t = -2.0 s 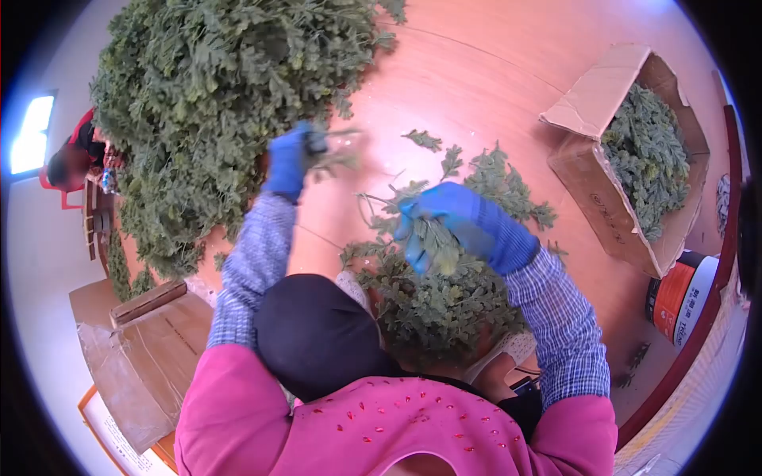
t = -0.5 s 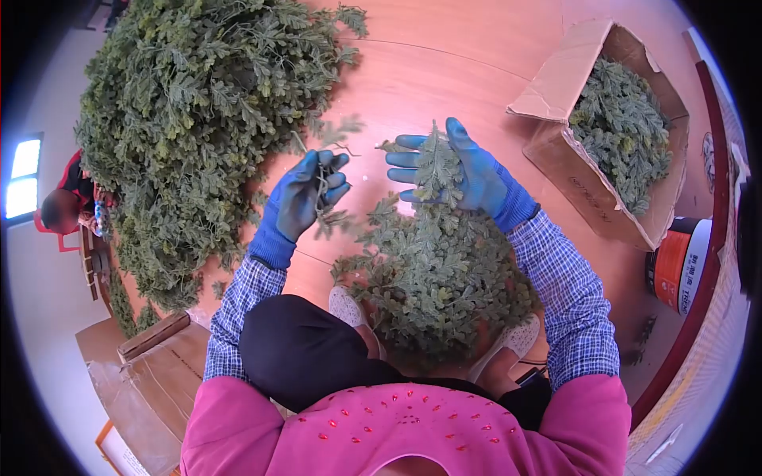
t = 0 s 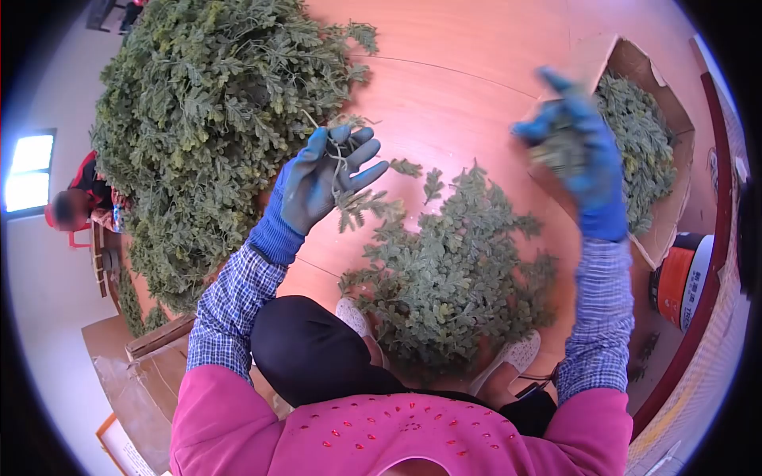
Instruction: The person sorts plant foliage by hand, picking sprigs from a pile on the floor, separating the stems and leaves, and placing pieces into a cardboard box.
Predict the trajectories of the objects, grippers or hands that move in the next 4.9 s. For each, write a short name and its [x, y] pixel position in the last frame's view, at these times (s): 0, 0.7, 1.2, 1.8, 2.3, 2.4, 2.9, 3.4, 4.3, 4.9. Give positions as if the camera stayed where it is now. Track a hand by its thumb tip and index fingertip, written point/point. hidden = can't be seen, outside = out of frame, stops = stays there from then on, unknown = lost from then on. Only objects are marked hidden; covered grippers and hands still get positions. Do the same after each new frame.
wiry stem with a few leaves: [342, 169] [426, 167] [465, 207] [465, 185] [425, 175] [430, 170] [418, 104] [407, 135] [327, 139] hidden
small bunch of green leaves: [560, 149] [569, 152] [646, 132] [658, 139] hidden hidden hidden hidden hidden hidden
green leaf tip: hidden hidden hidden hidden hidden hidden [463, 160] [522, 289] hidden hidden
left hand: [317, 140]/[334, 137] [398, 128]/[429, 127] [444, 182]/[463, 175] [447, 160]/[464, 162] [404, 154]/[423, 155] [406, 153]/[433, 149] [393, 99]/[381, 121] [389, 115]/[393, 113] [316, 110]/[333, 134] [297, 432]/[296, 432]
right hand: [587, 105]/[544, 76] [595, 102]/[527, 118] [653, 138]/[645, 132] [676, 147]/[663, 135] [651, 202]/[650, 182] [644, 192]/[648, 174] [614, 255]/[612, 197] [507, 241]/[507, 233] [512, 218]/[512, 198] [431, 263]/[415, 237]

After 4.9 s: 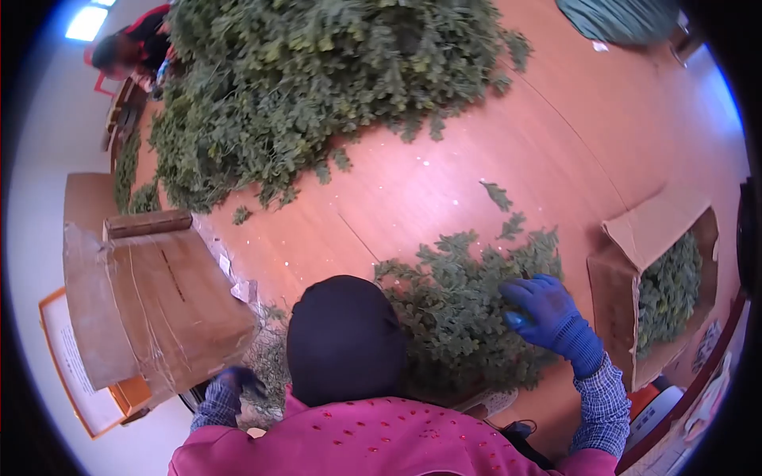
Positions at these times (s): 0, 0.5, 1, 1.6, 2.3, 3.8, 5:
large leafy green sprig: hidden hidden hidden [359, 153] [378, 202] [351, 177] [334, 133]
branching green sprig: hidden hidden hidden hidden hidden [413, 190] [434, 157]
left hand: [257, 388]/[255, 387] [334, 167]/[329, 164] outside [330, 212]/[342, 191] [363, 229]/[353, 220] [316, 181]/[319, 168] [328, 146]/[339, 133]
right hand: [511, 316]/[509, 285] [410, 301]/[400, 277] [413, 288]/[405, 262] [435, 298]/[432, 271] [434, 290]/[433, 268] [427, 179]/[429, 171] [454, 153]/[459, 148]

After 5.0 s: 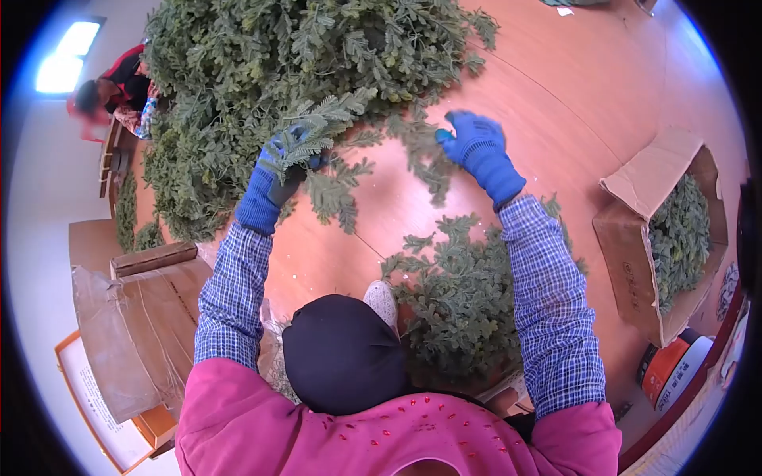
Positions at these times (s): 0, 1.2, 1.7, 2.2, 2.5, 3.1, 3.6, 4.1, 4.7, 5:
large leafy green sprig: [316, 133] [412, 199] [425, 222] [421, 187] [403, 179] [391, 189] [326, 212] hidden hidden hidden
branching green sprig: [419, 145] [453, 141] [453, 141] [453, 141] [453, 141] [453, 141] [453, 141] [453, 141] [453, 151] [430, 174]
small green sprig: [336, 194] [353, 200] stops
handful of green leaves: hidden hidden [571, 187] [550, 250] [691, 236] hidden hidden hidden hidden hidden
left hand: [311, 146]/[320, 133] [409, 168]/[432, 161] [438, 160]/[444, 182] [442, 157]/[448, 164] [424, 128]/[449, 136] [393, 140]/[416, 141] [333, 207]/[342, 210] [296, 328]/[301, 323] [450, 137]/[454, 122] [461, 124]/[456, 137]
right hand: [436, 135]/[441, 130] [478, 196]/[473, 203] [568, 195]/[555, 169] [558, 259]/[556, 236] [708, 229]/[721, 214] [456, 282]/[452, 288] [479, 327]/[483, 300] [502, 123]/[521, 111] [500, 141]/[499, 130] [522, 118]/[512, 108]

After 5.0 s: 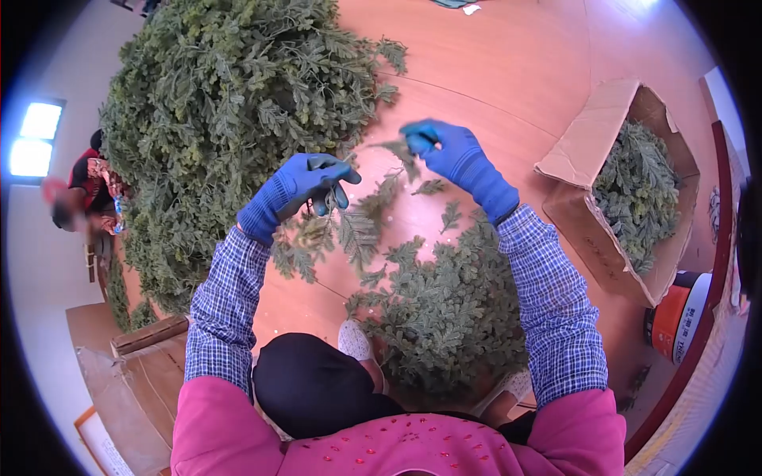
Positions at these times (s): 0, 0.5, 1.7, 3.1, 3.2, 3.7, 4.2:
branching green sprig: [345, 217] [348, 195] [327, 160] hidden hidden hidden hidden
slender forked green sprig: [387, 193] [394, 207] [394, 207] [394, 207] [394, 207] [400, 225] [395, 217]
left hand: [348, 168]/[353, 179] [347, 149]/[360, 180] [322, 122]/[330, 138] [280, 344]/[284, 342] [322, 272]/[323, 262] [385, 204]/[388, 201] [359, 203]/[374, 195]
right hand: [414, 139]/[404, 133] [462, 108]/[455, 80] [602, 210]/[603, 196] [474, 295]/[479, 268] [473, 325]/[467, 288] [461, 248]/[461, 220] [412, 184]/[402, 182]

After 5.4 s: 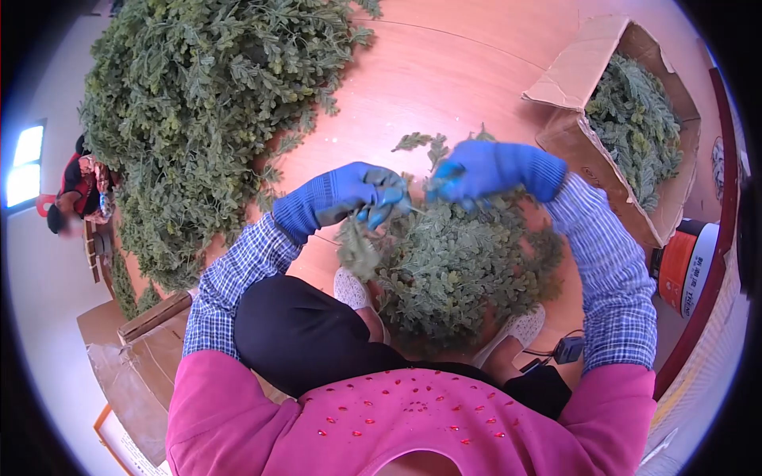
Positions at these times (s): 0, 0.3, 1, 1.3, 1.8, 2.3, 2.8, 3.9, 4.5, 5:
slender forked green sprig: [379, 224] [349, 195] [250, 153] hidden hidden hidden hidden hidden hidden hidden
small green sprig: [279, 198] [279, 198] [279, 198] [279, 198] [266, 207] [291, 188] [334, 169] [354, 135] hidden hidden
handful of green leaves: [357, 248] [352, 227] [538, 126] [648, 110] hidden hidden hidden hidden hidden hidden
left hand: [399, 195]/[402, 207] [335, 149]/[368, 149] [235, 136]/[246, 129] [294, 305]/[294, 298] [284, 197]/[269, 199] [329, 206]/[317, 196] [344, 171]/[345, 141] [341, 98]/[371, 102] [260, 286]/[269, 284] [191, 111]/[168, 103]
right hand: [445, 199]/[435, 198] [498, 254]/[482, 210] [529, 156]/[526, 126] [658, 111]/[657, 100] [496, 60]/[474, 31] [321, 202]/[325, 180] [355, 173]/[336, 161] [469, 125]/[466, 55] [456, 230]/[451, 198] [406, 216]/[397, 188]

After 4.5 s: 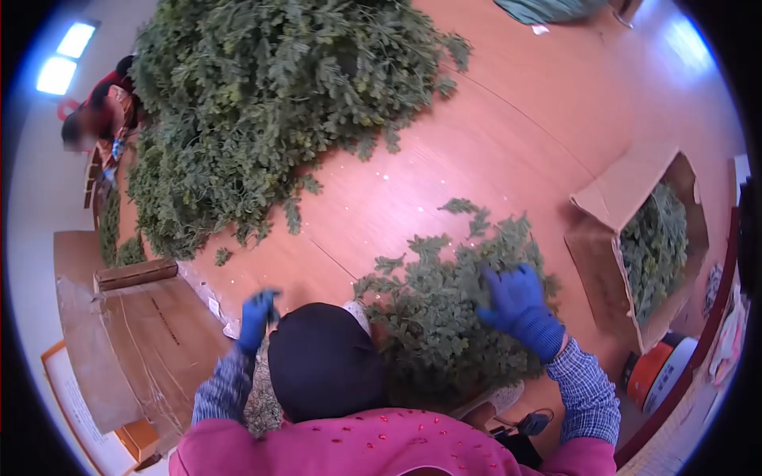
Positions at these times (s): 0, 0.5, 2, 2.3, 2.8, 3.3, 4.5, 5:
long-stemmed green sprig: hidden hidden [343, 225] [365, 219] [395, 205] [377, 205] [400, 203] [454, 241]
left hand: [270, 295]/[278, 295] [273, 97]/[248, 74] [342, 219]/[345, 206] [339, 196]/[361, 189] [377, 193]/[396, 186] [369, 187]/[387, 188] [404, 192]/[422, 189] [460, 228]/[458, 226]
right hand: [486, 307]/[490, 277] [459, 289]/[457, 260] [387, 270]/[385, 211] [384, 245]/[383, 233] [407, 210]/[411, 219] [449, 213]/[437, 199] [480, 360]/[485, 329] [473, 275]/[472, 260]

